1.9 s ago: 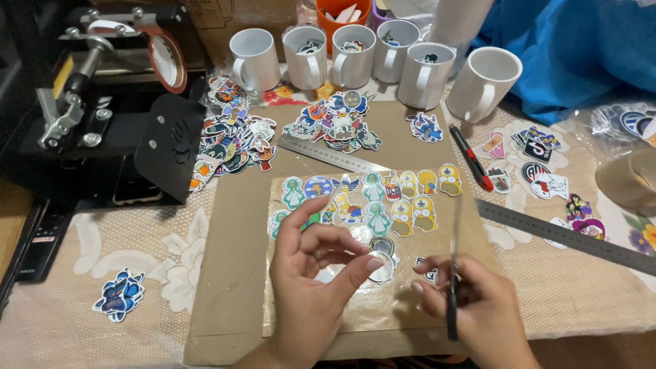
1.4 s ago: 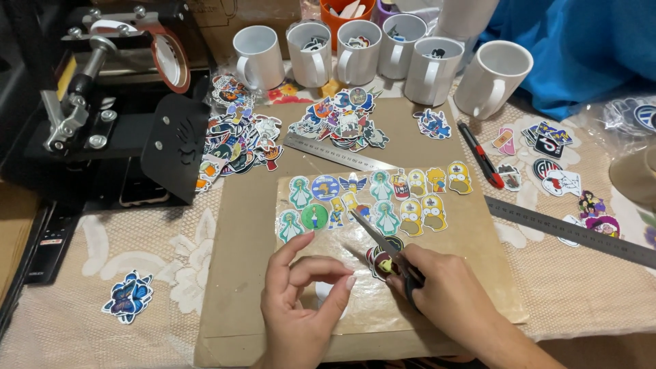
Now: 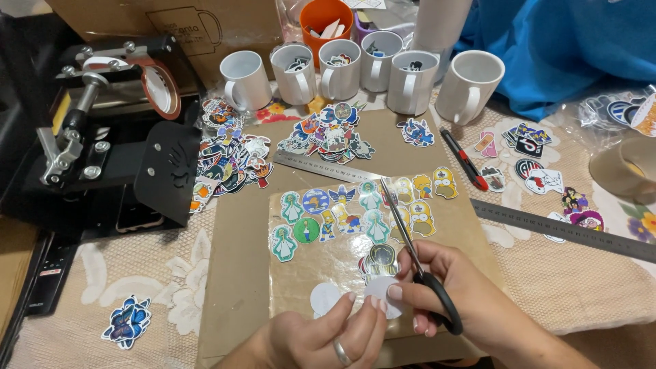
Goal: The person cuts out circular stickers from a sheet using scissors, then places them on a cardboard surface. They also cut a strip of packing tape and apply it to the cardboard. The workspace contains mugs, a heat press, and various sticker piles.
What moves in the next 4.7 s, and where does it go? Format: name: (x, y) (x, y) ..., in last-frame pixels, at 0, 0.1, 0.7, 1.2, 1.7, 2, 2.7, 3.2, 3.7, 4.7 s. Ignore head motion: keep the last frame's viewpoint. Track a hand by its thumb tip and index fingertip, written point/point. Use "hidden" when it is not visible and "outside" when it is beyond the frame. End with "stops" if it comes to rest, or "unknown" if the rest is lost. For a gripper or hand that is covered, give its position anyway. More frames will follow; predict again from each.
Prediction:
black-handled scissors: (413, 256) (415, 256) (417, 259) (414, 266) (419, 261) (415, 262) (413, 264) (427, 293) (425, 324) (463, 265)
round maroon Pikachu sticker: (383, 295) (387, 295) (401, 292) (400, 298) (397, 293) (393, 295) (381, 294) (325, 299) stops
small strip of clear tape: hidden hidden hidden hidden hidden hidden hidden hidden (368, 280) (360, 261)
left hand: (379, 320)/(383, 309) (381, 325)/(383, 315) (385, 317)/(393, 315) (387, 321)/(394, 311) (386, 318)/(377, 302) (385, 288)/(358, 224) (373, 282)/(349, 232) (326, 296)/(315, 235) (362, 284)/(348, 215) (355, 262)/(331, 203)
right hand: (388, 290)/(402, 276) (388, 288)/(402, 275) (396, 284)/(406, 277) (396, 297)/(403, 282) (395, 288)/(406, 268) (388, 289)/(398, 267) (385, 291)/(398, 271) (409, 334)/(420, 309) outside/(414, 333) (478, 296)/(464, 245)

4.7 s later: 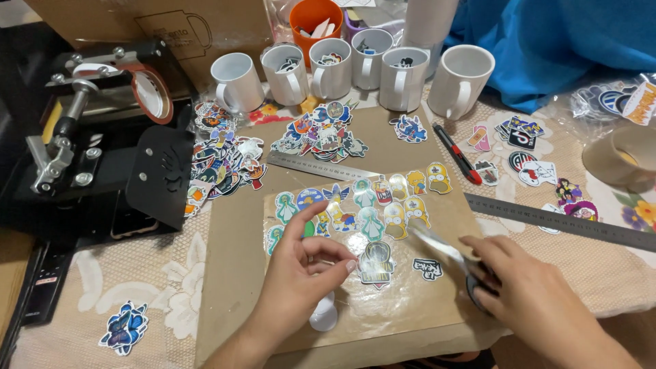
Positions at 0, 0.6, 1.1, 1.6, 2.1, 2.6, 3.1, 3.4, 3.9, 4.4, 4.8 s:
black-handled scissors: (461, 262) (475, 254) (475, 254) (475, 254) (475, 254) (475, 254) (475, 254) (475, 254) (475, 254) (475, 254) (465, 249)
dark astronaut-shaped sticker: (376, 263) (376, 263) (377, 266) (375, 263) (373, 263) (378, 259) (385, 300) (389, 296) (394, 278) (377, 259) (377, 259)
small strip of clear tape: (357, 261) (351, 269) (352, 268) (358, 276) (362, 285) hidden hidden hidden hidden hidden hidden
left hand: (352, 263)/(326, 205) (346, 269)/(324, 215) (346, 269)/(326, 215) (355, 279)/(335, 224) (361, 290)/(345, 239) (359, 320)/(347, 279) (364, 316)/(381, 315) (371, 313)/(382, 311) (380, 327)/(378, 320) (326, 299)/(332, 290) (304, 295)/(315, 287)
right hand: (477, 293)/(462, 242) (382, 285)/(378, 259) (387, 288)/(379, 258) (383, 277)/(375, 254) (382, 267)/(381, 263) (394, 254)/(384, 249) (396, 291)/(380, 283) (395, 295)/(381, 279) (400, 276)/(393, 256) (404, 248)/(407, 231) (484, 270)/(480, 241)

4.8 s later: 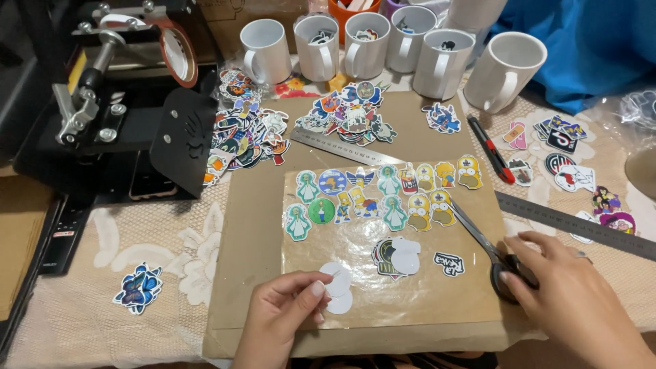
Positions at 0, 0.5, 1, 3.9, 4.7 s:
black-handled scissors: (494, 256) (485, 291) (417, 332) (440, 336) (532, 302)
small strip of clear tape: hidden (364, 289) (386, 297) hidden hidden
left hand: (319, 287)/(330, 280) (355, 290)/(358, 283) (379, 298)/(378, 300) (323, 290)/(316, 248) (313, 307)/(328, 282)
right hand: (508, 279)/(506, 248) (492, 325)/(476, 292) (431, 360)/(426, 355) (488, 353)/outside (544, 340)/(517, 329)

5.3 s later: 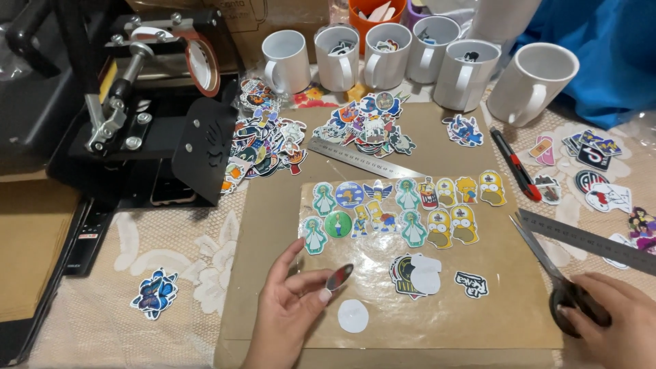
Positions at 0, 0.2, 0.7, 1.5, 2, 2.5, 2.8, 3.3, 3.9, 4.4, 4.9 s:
black-handled scissors: (554, 275) (615, 283) (615, 283) (615, 283) (615, 283) (615, 283) (569, 240) (580, 260) (451, 319) (448, 317) (508, 305)
round maroon Pikachu sticker: (339, 278) (358, 285) (370, 297) (506, 227) (489, 222) (489, 218) (489, 207) stops
small strip of clear tape: hidden hidden hidden hidden hidden hidden (381, 244) (397, 263) (415, 277) (412, 276) hidden
left hand: (330, 293)/(302, 241) (344, 306)/(323, 255) (358, 297)/(336, 249) (406, 278)/(414, 215) (403, 277)/(406, 215) (388, 237)/(399, 202) (373, 245)/(386, 242) (391, 266)/(398, 261) (405, 273)/(419, 276) (408, 279)/(417, 280) (341, 268)/(352, 245)
right hand: (567, 308)/(575, 278) (449, 307)/(446, 283) (384, 306)/(385, 301) (518, 226)/(519, 226) (501, 224)/(510, 219) (493, 233)/(486, 223) (552, 248)/(553, 227) (590, 292)/(592, 258) (460, 344)/(454, 352) (451, 341)/(448, 359) (464, 342)/(482, 324)

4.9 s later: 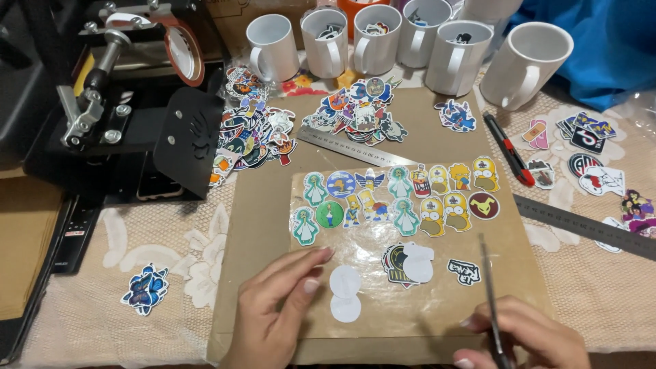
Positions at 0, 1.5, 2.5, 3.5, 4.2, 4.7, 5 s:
black-handled scissors: (494, 323) (376, 287) (300, 237) (345, 234) (413, 316) (408, 312) (521, 264)
round black and red sticker: (344, 281) (354, 304) (296, 268) (303, 269) (300, 262) stops
left hand: (318, 284)/(331, 258) (339, 310)/(343, 295) (308, 310)/(290, 283) (302, 315)/(305, 271) (345, 313)/(330, 301) (336, 306)/(334, 299) (323, 318)/(333, 314)
right hand: (451, 354)/(470, 334) (353, 313)/(362, 295) (308, 257)/(303, 245) (347, 258)/(345, 235) (457, 321)/(420, 296) (449, 322)/(417, 290) (520, 285)/(520, 256)

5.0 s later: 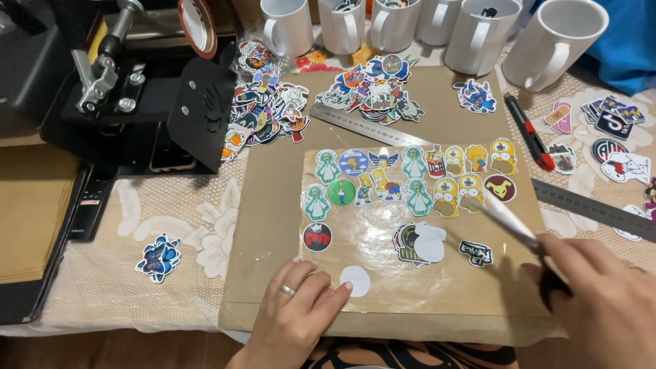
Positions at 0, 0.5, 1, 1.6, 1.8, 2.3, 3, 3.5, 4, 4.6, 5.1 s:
black-handled scissors: (535, 246) (643, 269) (618, 270) (564, 251) stops
round black sticker with white lettering: (355, 281) (355, 281) (343, 285) (350, 285) (343, 289) (367, 287) (328, 226) (329, 230) (334, 232) hidden hidden
left hand: (334, 290)/(344, 286) (338, 287)/(352, 278) (337, 296)/(339, 280) (354, 299)/(351, 264) (344, 300)/(338, 273) (353, 286)/(357, 284) (330, 285)/(321, 249) (354, 307)/(329, 246) (358, 307)/(331, 245) (362, 296)/(345, 227) (366, 307)/(350, 226)
right hand: (532, 267)/(534, 239) (603, 282)/(632, 252) (591, 297)/(611, 237) (394, 295)/(389, 260) (353, 292)/(351, 284) (377, 289)/(379, 289) (335, 218)/(340, 225) (340, 223)/(343, 230) (343, 223)/(346, 224) (630, 206)/(653, 190) outside

